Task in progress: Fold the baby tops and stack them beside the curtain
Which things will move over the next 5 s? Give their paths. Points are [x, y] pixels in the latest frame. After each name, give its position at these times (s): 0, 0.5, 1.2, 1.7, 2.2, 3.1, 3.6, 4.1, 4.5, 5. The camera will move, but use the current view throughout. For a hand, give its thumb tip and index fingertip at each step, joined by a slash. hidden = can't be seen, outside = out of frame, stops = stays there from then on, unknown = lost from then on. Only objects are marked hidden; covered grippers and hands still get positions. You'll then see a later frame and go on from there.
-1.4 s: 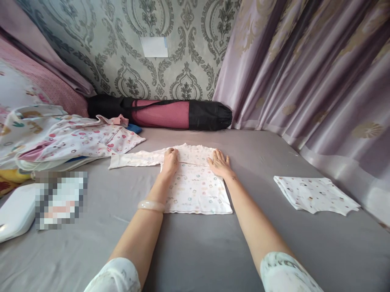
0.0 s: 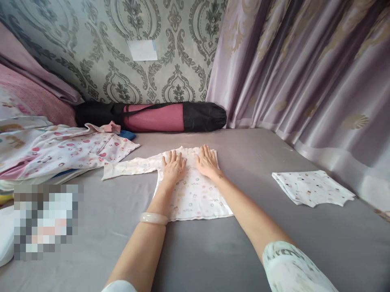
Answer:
white pastel-print long-sleeve baby top: [191, 182] [191, 182] [191, 182] [191, 182] [191, 182] [184, 184] [185, 182] [188, 180] [186, 181] [183, 181]
left hand: [184, 161]/[181, 155] [184, 163]/[178, 155] [165, 157]/[156, 150] [153, 157]/[143, 154] [143, 158]/[138, 156] [116, 170]/[102, 174] [114, 173]/[107, 172] unknown
right hand: [196, 157]/[200, 149] [204, 156]/[210, 149] [196, 158]/[199, 150] [189, 157]/[195, 149] [181, 156]/[184, 147] [169, 159]/[172, 152] [154, 155]/[153, 156] [157, 153]/[156, 151] [168, 152]/[165, 151] [155, 166]/[163, 153]

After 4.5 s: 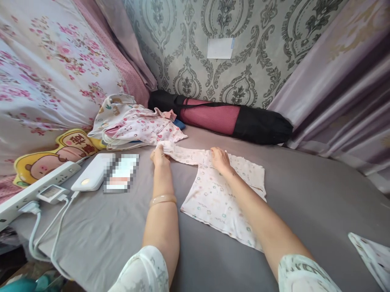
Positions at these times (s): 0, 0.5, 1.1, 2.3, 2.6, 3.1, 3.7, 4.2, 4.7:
white pastel-print long-sleeve baby top: [221, 188] [222, 188] [232, 197] stops
left hand: [163, 146]/[161, 144] [167, 132]/[165, 130] [212, 135]/[210, 135] [207, 162]/[211, 153] [206, 162]/[209, 153] [220, 164]/[223, 157] [227, 170]/[227, 162] [226, 167]/[226, 160] [223, 163]/[221, 155]
right hand: [212, 152]/[208, 150] [197, 161]/[206, 151] [229, 156]/[223, 155] [252, 173]/[251, 159] [258, 176]/[255, 161] [235, 174]/[235, 162] unknown

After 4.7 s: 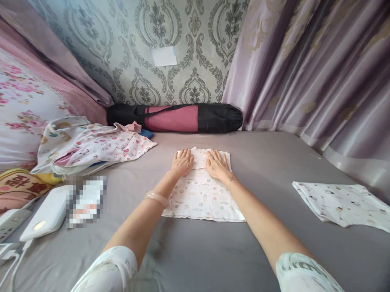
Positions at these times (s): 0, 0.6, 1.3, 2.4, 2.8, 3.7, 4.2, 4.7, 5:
white pastel-print long-sleeve baby top: [202, 183] [202, 183] [202, 183] [201, 193] [203, 211] [204, 184] [207, 177] stops
left hand: [193, 159]/[191, 152] [188, 158]/[186, 152] [173, 172]/[168, 169] [169, 206]/[174, 201] [163, 230]/[171, 221] [175, 170]/[177, 170] [179, 162]/[180, 162] [179, 161]/[177, 161] [177, 162]/[175, 163]
right hand: [208, 161]/[208, 152] [215, 158]/[218, 151] [233, 172]/[233, 164] [239, 211]/[230, 206] [251, 231]/[237, 226] [235, 172]/[233, 170] [231, 163]/[232, 162] [230, 164]/[234, 164] [233, 167]/[234, 165]

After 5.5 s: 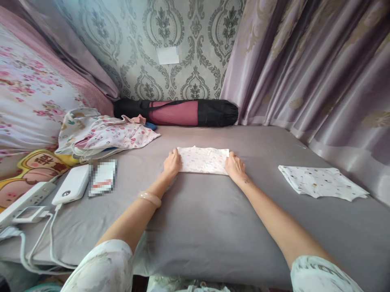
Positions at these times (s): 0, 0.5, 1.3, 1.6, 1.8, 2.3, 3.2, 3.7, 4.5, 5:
left hand: [179, 156]/[178, 153] [179, 158]/[179, 158] [195, 159]/[195, 153] [193, 158]/[191, 151] [190, 157]/[188, 151] [183, 159]/[181, 152] [193, 156]/[189, 149] [195, 157]/[192, 149] [199, 158]/[198, 151] [197, 155]/[197, 145]
right hand: [228, 158]/[229, 157] [230, 160]/[230, 160] [198, 160]/[197, 152] [204, 159]/[205, 151] [209, 159]/[210, 151] [218, 159]/[221, 152] [212, 156]/[213, 149] [209, 156]/[210, 150] [203, 158]/[203, 150] [203, 155]/[202, 147]

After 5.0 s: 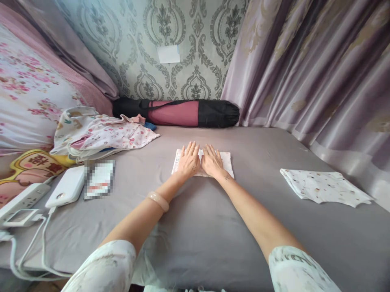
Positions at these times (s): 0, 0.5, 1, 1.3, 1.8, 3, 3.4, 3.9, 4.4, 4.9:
white pastel-print long-sleeve baby top: [202, 163] [202, 163] [202, 163] [202, 163] [202, 163] [202, 163] [202, 163] [204, 163] [204, 161] [208, 146]
left hand: [197, 157]/[197, 146] [195, 157]/[196, 148] [198, 160]/[198, 152] [200, 161]/[199, 154] [197, 158]/[194, 150] [185, 159]/[183, 153] [184, 156]/[184, 153] [183, 154]/[185, 152] [183, 149]/[184, 147] [178, 140]/[185, 140]
right hand: [204, 157]/[203, 148] [201, 159]/[200, 150] [202, 160]/[201, 152] [204, 159]/[204, 152] [209, 157]/[212, 150] [220, 161]/[223, 154] [220, 160]/[222, 155] [224, 157]/[222, 153] [225, 153]/[224, 151] [234, 146]/[226, 144]

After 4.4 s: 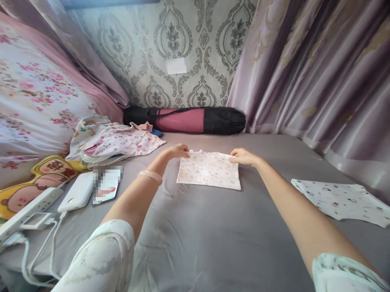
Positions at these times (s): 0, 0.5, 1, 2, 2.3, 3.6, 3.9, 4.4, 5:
white pastel-print long-sleeve baby top: [209, 170] [213, 154] [209, 171] stops
left hand: [189, 157]/[189, 155] [184, 148]/[190, 148] [179, 178]/[188, 178] [205, 170]/[202, 163] [206, 166]/[205, 159] [198, 164]/[194, 159] [194, 164]/[192, 157] [196, 164]/[194, 157] [204, 165]/[201, 158]
right hand: [231, 161]/[230, 159] [241, 155]/[232, 152] [240, 183]/[229, 182] [213, 170]/[212, 162] [210, 167]/[209, 159] [221, 167]/[223, 160] [227, 165]/[228, 158] [225, 165]/[227, 158] [219, 164]/[220, 157]

